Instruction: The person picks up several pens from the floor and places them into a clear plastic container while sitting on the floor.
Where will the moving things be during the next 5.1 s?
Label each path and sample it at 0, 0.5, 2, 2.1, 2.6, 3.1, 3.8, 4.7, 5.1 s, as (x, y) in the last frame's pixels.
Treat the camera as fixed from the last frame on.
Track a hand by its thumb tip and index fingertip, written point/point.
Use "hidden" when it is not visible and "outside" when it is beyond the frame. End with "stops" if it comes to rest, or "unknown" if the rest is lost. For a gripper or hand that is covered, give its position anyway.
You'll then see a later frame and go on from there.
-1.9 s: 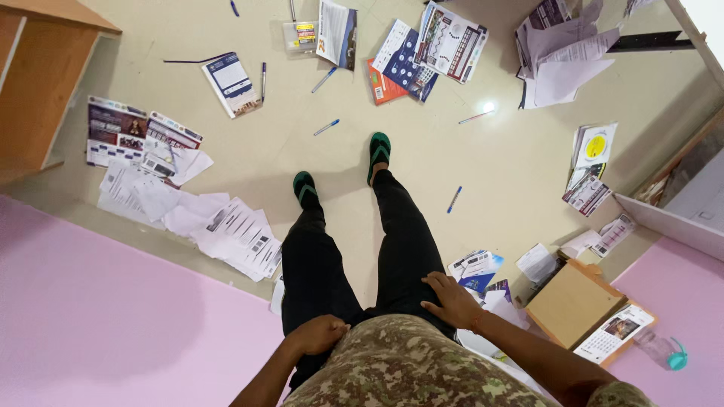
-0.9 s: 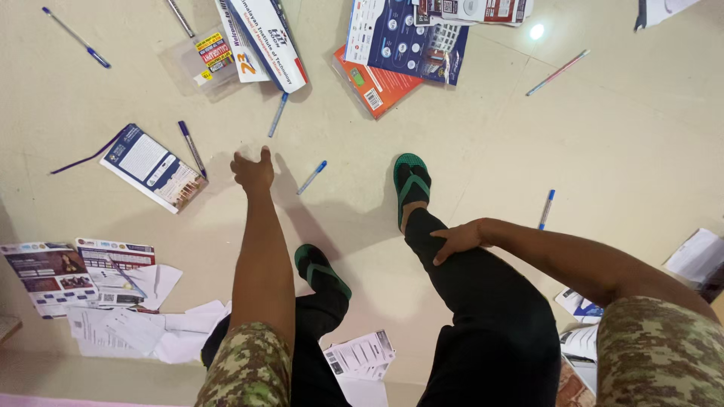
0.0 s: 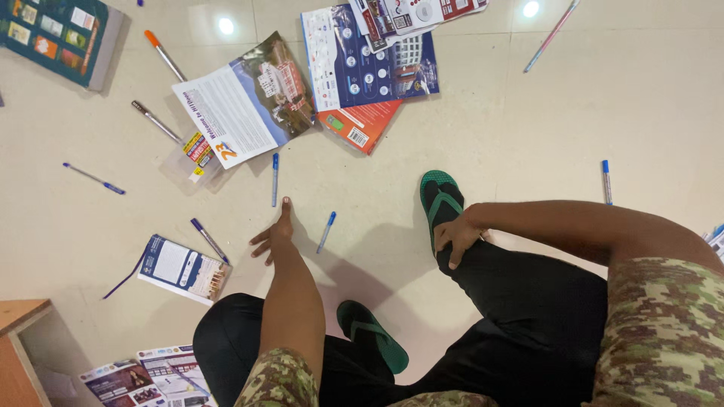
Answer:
blue-capped ballpoint pen: (606, 182) (606, 182) (606, 182) (606, 182) (606, 182) (606, 182) (606, 182) (586, 193) (578, 198)
blue and white brochure: (368, 61) (368, 61) (362, 84) (370, 85) (391, 74) (400, 76) (413, 79) stops
right hand: (454, 270)/(439, 253) (442, 133)/(446, 120) (385, 112)/(382, 102) (361, 123)/(349, 104) (357, 129)/(334, 90) unknown

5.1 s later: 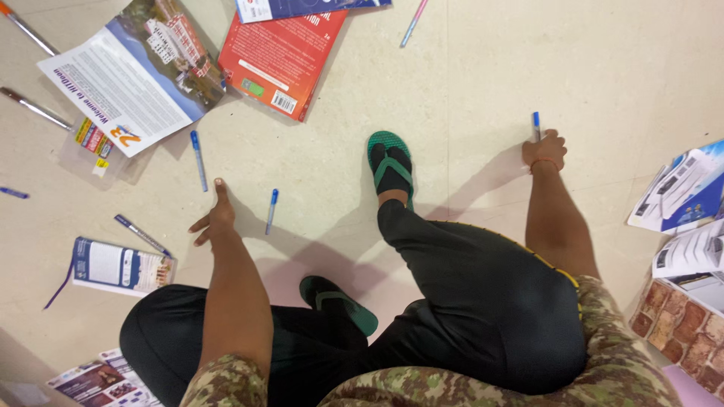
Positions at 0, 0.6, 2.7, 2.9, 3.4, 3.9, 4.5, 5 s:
blue-capped ballpoint pen: (537, 130) (494, 105) (255, 86) (219, 156) (283, 217) (274, 214) (327, 52) (378, 77)
light blue ballpoint pen: (271, 211) (271, 211) (271, 211) (271, 211) (271, 211) (286, 216) (345, 53) (393, 85)
right hand: (532, 142)/(555, 130) (496, 120)/(501, 112) (253, 89)/(267, 73) (261, 170)/(247, 162) (288, 202)/(287, 196) (285, 197)/(282, 197) (349, 71)/(350, 66) (392, 92)/(395, 85)

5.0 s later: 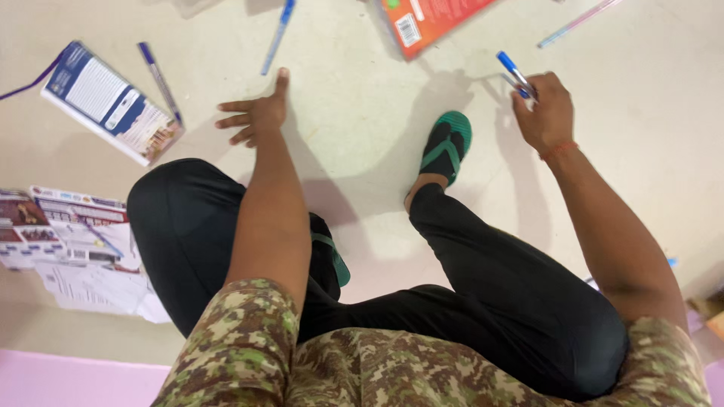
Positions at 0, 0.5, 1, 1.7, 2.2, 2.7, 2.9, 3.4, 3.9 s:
blue-capped ballpoint pen: (516, 75) (536, 80) (566, 66) (553, 56) (544, 71) (543, 73) (532, 82) (511, 89) (505, 106)
light blue ballpoint pen: (521, 90) (541, 103) (559, 69) (548, 74) (548, 82) (546, 86) (538, 93) (524, 93) (523, 106)
pink and blue pen: (577, 23) (577, 23) (589, 32) (604, 44) (567, 54) (555, 52) (540, 62) (526, 67) (517, 86)
right hand: (516, 96)/(523, 92) (536, 102)/(542, 98) (568, 83)/(575, 77) (562, 83)/(559, 70) (545, 87)/(557, 82) (540, 93)/(552, 99) (540, 108)/(549, 102) (525, 100)/(534, 102) (525, 120)/(530, 116)

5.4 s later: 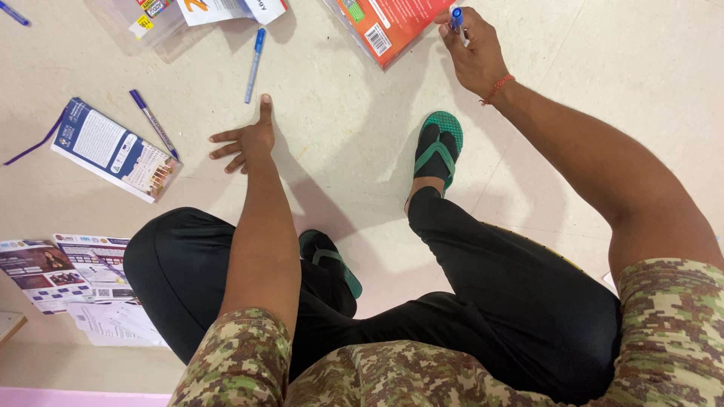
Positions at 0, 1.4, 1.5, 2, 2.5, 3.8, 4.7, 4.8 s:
blue-capped ballpoint pen: (458, 23) (473, 2) (474, 7) (476, 32) (468, 94) (485, 15) (477, 39) (475, 36)
light blue ballpoint pen: (463, 34) hidden hidden (481, 39) (475, 94) (486, 24) (482, 45) (481, 44)
pink and blue pen: (445, 18) (437, 15) (440, 13) (459, 14) (451, 88) (473, 10) (462, 26) (460, 23)
translucent blue ballpoint pen: (255, 66) (255, 66) (255, 66) (255, 66) (255, 66) (484, 4) (468, 31) (467, 28)
purple and silver marker: (154, 124) (154, 124) (154, 124) (154, 124) (154, 124) (154, 124) (95, 106) (116, 96)
left hand: (266, 96)/(211, 138) (266, 96)/(209, 139) (264, 95)/(209, 139) (268, 93)/(214, 136) (268, 89)/(210, 132) (432, 84)/(434, 60) (120, 116)/(87, 101) (139, 103)/(115, 87)
right hand: (442, 26)/(439, 24) outside/(444, 9) outside/(449, 6) (465, 33)/(471, 39) (477, 97)/(478, 91) (469, 26)/(470, 55) (465, 50)/(473, 62) (463, 49)/(471, 65)

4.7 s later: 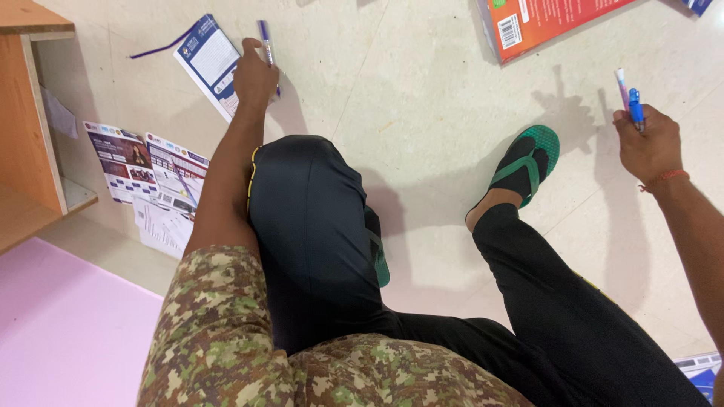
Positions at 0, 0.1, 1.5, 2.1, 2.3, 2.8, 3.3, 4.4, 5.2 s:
blue-capped ballpoint pen: (636, 110) (637, 107) (614, 122) (570, 91) (556, 96) (580, 94) (646, 97) (584, 175) (649, 140)
light blue ballpoint pen: (639, 118) (640, 116) (605, 114) (571, 83) (557, 88) (581, 83) (632, 96) (580, 167) (642, 129)
pink and blue pen: (624, 93) (625, 89) (596, 77) (546, 69) (532, 77) (556, 69) (639, 73) (565, 151) (634, 101)
translucent blue ballpoint pen: (633, 99) (635, 96) (557, 122) (551, 84) (540, 90) (560, 86) (609, 106) (552, 175) (595, 139)
purple and silver marker: (269, 54) (295, 52) (568, 159) hidden hidden hidden (589, 84) (635, 70) (598, 71)
left hand: (273, 68)/(255, 48) (297, 63)/(285, 44) (527, 174)/(528, 167) (518, 120)/(525, 84) (520, 116)/(526, 83) (512, 109)/(519, 81) (512, 110)/(510, 108) (503, 15)/(510, 39) (538, 50)/(536, 57)
right hand: (618, 116)/(620, 131) (618, 115)/(618, 133) (555, 134)/(545, 130) (566, 91)/(569, 76) (560, 94)/(560, 79) (572, 88)/(578, 78) (597, 92)/(593, 87) (543, 172)/(554, 160) (582, 138)/(586, 125)

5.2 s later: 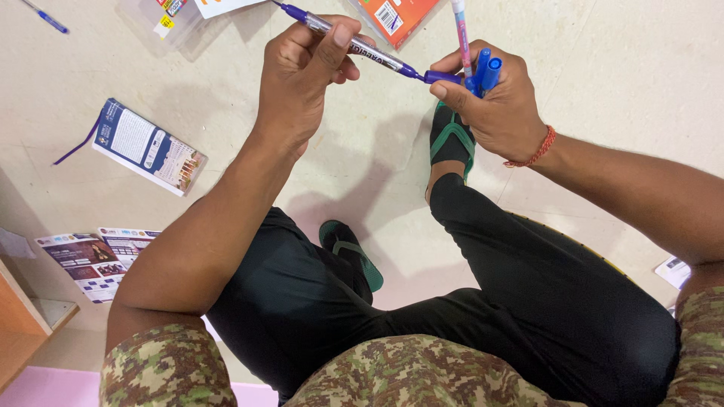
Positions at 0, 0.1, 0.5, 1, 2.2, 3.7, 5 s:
blue-capped ballpoint pen: (491, 76) (489, 75) (488, 67) (483, 67) outside outside outside
light blue ballpoint pen: (482, 68) (480, 67) (479, 61) (475, 59) outside outside outside
pink and blue pen: (464, 45) (461, 43) (463, 23) (455, 25) (517, 50) outside outside
translucent blue ballpoint pen: (474, 86) (472, 85) (469, 75) (464, 75) (515, 62) (513, 69) (507, 65)
purple and silver marker: (353, 44) (353, 44) (373, 48) (379, 54) outside (452, 29) (446, 22)
clear plastic container with yellow label: (170, 24) (170, 24) (170, 24) (170, 24) (170, 24) (227, 29) (267, 40)
left hand: (345, 33)/(359, 37) (342, 32)/(355, 34) (349, 35)/(363, 36) (363, 51)/(376, 47) outside (212, 44)/(183, 33) (230, 18)/(229, 25)
right hand: (436, 94)/(439, 80) (430, 92)/(435, 76) (428, 75)/(438, 73) (424, 74)/(437, 72) outside outside/(494, 11) outside/(485, 9)

